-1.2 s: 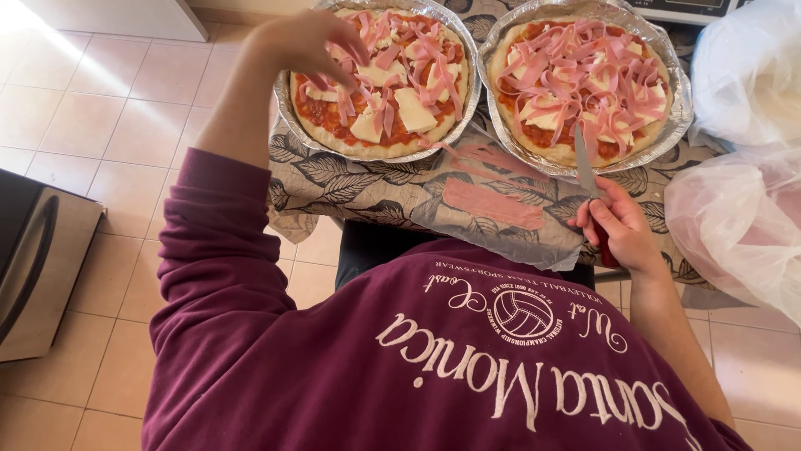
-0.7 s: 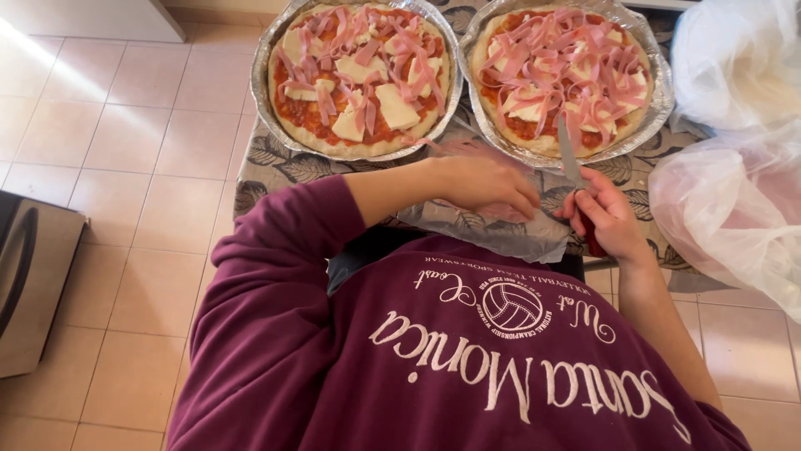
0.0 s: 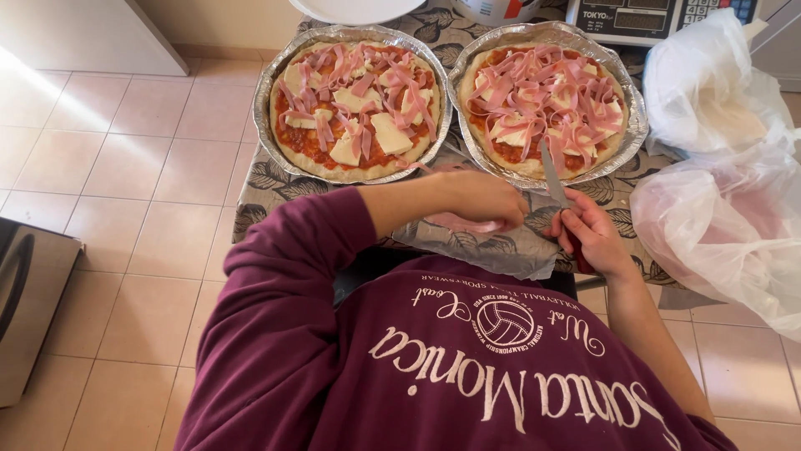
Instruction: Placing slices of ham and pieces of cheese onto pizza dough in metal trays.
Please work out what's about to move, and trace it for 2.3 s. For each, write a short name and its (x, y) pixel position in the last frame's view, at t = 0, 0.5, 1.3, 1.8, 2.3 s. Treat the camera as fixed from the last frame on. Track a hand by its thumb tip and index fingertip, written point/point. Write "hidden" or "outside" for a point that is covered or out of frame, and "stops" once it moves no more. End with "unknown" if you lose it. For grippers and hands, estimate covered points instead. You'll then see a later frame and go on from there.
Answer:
bunch of ham strips: (467, 224) (400, 85) (368, 84) (316, 108) (280, 95)
left hand: (501, 223)/(497, 223) (406, 55)/(412, 58) (360, 37)/(383, 34) (303, 89)/(318, 82) (261, 71)/(275, 69)

